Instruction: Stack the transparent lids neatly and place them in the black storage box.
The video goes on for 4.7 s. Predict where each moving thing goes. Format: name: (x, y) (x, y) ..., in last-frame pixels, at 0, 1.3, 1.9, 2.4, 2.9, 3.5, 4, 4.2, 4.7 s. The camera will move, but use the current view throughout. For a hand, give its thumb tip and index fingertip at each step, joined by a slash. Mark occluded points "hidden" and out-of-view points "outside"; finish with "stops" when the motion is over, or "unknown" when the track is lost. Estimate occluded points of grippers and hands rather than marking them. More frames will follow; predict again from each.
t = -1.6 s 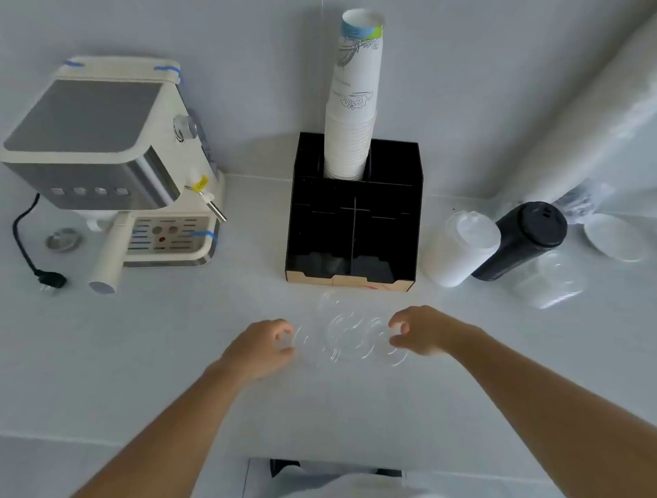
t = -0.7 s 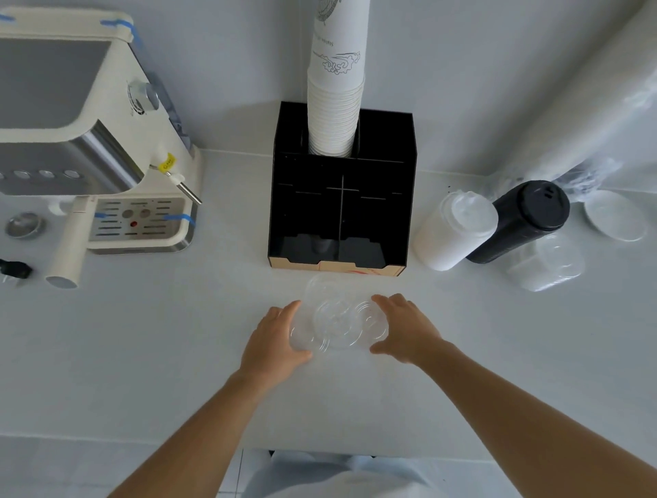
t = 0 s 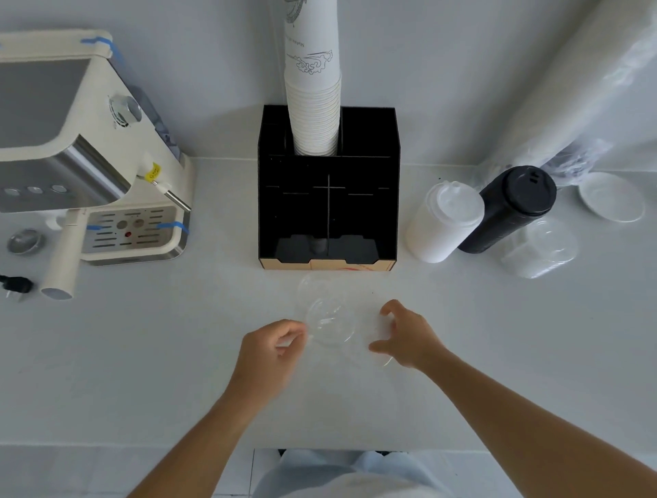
small bunch of clear lids: (344, 327) (363, 352) (363, 354) (327, 307) (327, 302) (333, 312) (335, 320) (335, 320) (339, 327)
left hand: (302, 336)/(308, 331) (350, 348)/(341, 345) (338, 356)/(337, 352) (300, 294)/(298, 287) (297, 291)/(297, 283) (308, 307)/(309, 299) (311, 315)/(309, 304) (312, 315)/(311, 314) (315, 336)/(319, 328)
right hand: (370, 344)/(381, 316) (386, 347)/(387, 342) (386, 351)/(386, 345) (348, 299)/(350, 287) (347, 298)/(344, 294) (352, 310)/(355, 303) (354, 316)/(357, 308) (358, 322)/(358, 320) (361, 328)/(360, 318)

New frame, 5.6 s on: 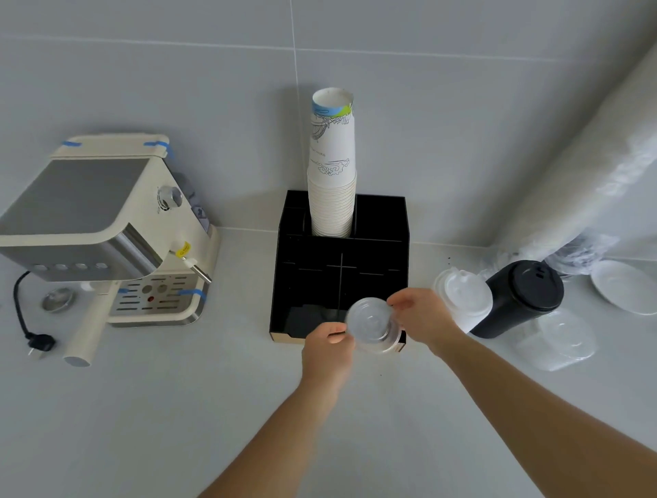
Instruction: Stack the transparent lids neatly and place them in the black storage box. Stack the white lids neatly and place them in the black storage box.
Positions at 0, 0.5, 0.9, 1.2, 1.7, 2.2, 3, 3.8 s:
small bunch of clear lids: (371, 322) (365, 312) (369, 315) (368, 316) (360, 314) stops
left hand: (350, 340)/(351, 329) (362, 314)/(367, 321) (353, 284)/(357, 304) (351, 280)/(356, 301) (333, 299)/(342, 310) (325, 321)/(339, 321) (513, 353)/(515, 356) (546, 344)/(539, 345)
right hand: (402, 311)/(385, 303) (386, 296)/(379, 302) (373, 281)/(376, 293) (372, 274)/(382, 288) (381, 276)/(375, 286) (447, 301)/(420, 309) outside/(650, 366) (592, 331)/(585, 324)

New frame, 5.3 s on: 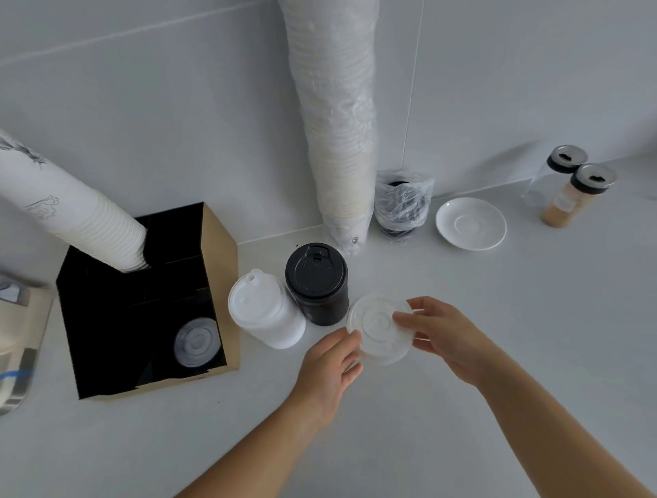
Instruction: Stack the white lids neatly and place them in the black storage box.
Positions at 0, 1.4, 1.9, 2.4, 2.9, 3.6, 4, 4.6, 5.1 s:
stack of translucent lids: (380, 328) (153, 397) (147, 370) (163, 338) (176, 332) (165, 335) (182, 327) (191, 326) (188, 326)
left hand: (359, 335)/(368, 333) (121, 426)/(131, 403) (119, 398)/(140, 377) (145, 365)/(151, 370) (150, 355)/(164, 346) (136, 362)/(124, 367) (151, 348)/(171, 325) (170, 330)/(189, 334) (163, 333)/(182, 338)
right hand: (392, 317)/(395, 313) (140, 396)/(177, 362) (129, 363)/(150, 352) (159, 325)/(176, 316) (174, 327)/(188, 312) (175, 322)/(187, 301) (184, 334)/(195, 325) (179, 345)/(194, 324) (177, 344)/(191, 321)

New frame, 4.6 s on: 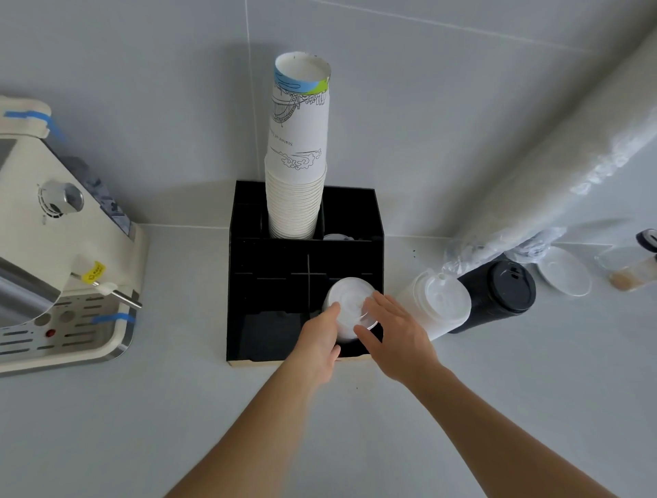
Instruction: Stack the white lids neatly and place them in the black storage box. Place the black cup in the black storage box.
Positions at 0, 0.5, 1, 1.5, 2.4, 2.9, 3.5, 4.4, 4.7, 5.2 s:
black cup-shaped lid stack: (496, 294) (496, 294) (496, 294) (496, 294) (496, 294) (496, 294) (500, 293) (493, 307) (503, 304) (499, 307)
left hand: (341, 308)/(336, 314) (339, 310)/(335, 317) (320, 346)/(320, 343) (301, 375)/(314, 374) (448, 383)/(450, 382) (503, 354)/(503, 354) (505, 323)/(470, 322) (494, 332)/(482, 336) (470, 325)/(456, 335) (472, 323)/(478, 329)
right hand: (358, 325)/(363, 307) (362, 324)/(364, 304) (404, 346)/(392, 344) (476, 391)/(452, 380) (572, 349)/(552, 345) (565, 296)/(549, 293) (522, 269)/(504, 253) (506, 288)/(492, 280) (516, 287)/(492, 278) (526, 288)/(502, 282)

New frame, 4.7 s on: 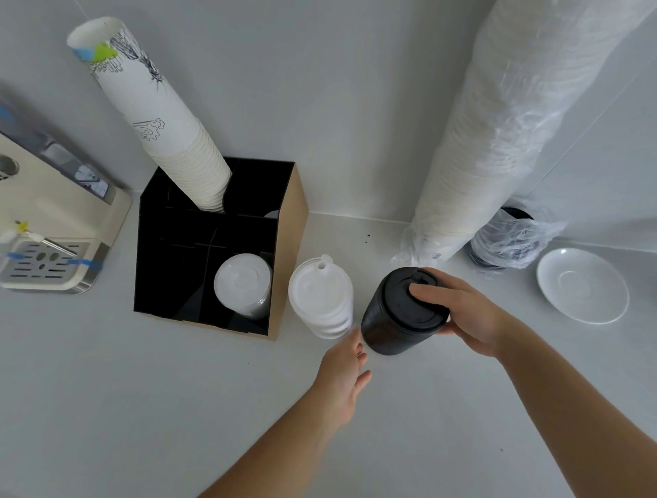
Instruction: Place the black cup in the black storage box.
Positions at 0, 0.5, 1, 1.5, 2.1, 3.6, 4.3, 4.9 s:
black cup-shaped lid stack: (404, 310) (408, 313) (405, 336) (336, 378) (191, 341) (164, 266) (149, 267) (149, 267)
left hand: (363, 327)/(365, 335) (369, 325)/(381, 333) (348, 356)/(363, 366) (275, 395)/(295, 404) (137, 367)/(170, 364) (128, 271)/(154, 281) (93, 300)/(128, 298) (119, 310)/(152, 309)
right hand: (407, 291)/(397, 276) (416, 294)/(405, 282) (417, 317)/(402, 303) (327, 370)/(324, 349) (127, 342)/(152, 317) (140, 245)/(152, 251) (134, 253)/(128, 254) (266, 295)/(268, 286)

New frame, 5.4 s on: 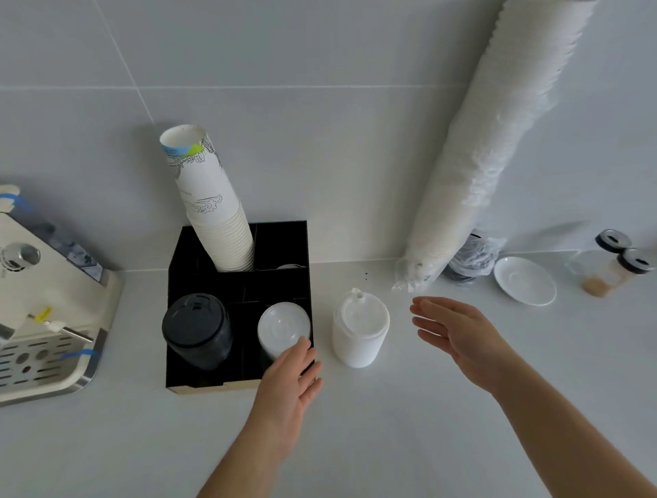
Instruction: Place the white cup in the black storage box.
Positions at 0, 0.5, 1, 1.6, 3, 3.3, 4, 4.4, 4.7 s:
white cup-shaped lid stack: (359, 328) (361, 322) (362, 318) (369, 320) (289, 260) (282, 235) (284, 212) (278, 218) (276, 220)
left hand: (308, 341)/(315, 342) (354, 317)/(356, 324) (348, 316)/(350, 318) (347, 323)/(346, 320) (253, 294)/(266, 291) (254, 262)/(260, 259) (263, 204)/(273, 214) (243, 201)/(271, 208) (240, 200)/(267, 206)
right hand: (419, 306)/(412, 303) (372, 301)/(370, 294) (380, 299)/(364, 300) (394, 304)/(369, 300) (313, 235)/(299, 224) (296, 196)/(289, 205) (293, 191)/(295, 192) (282, 198)/(289, 202) (281, 196)/(288, 202)

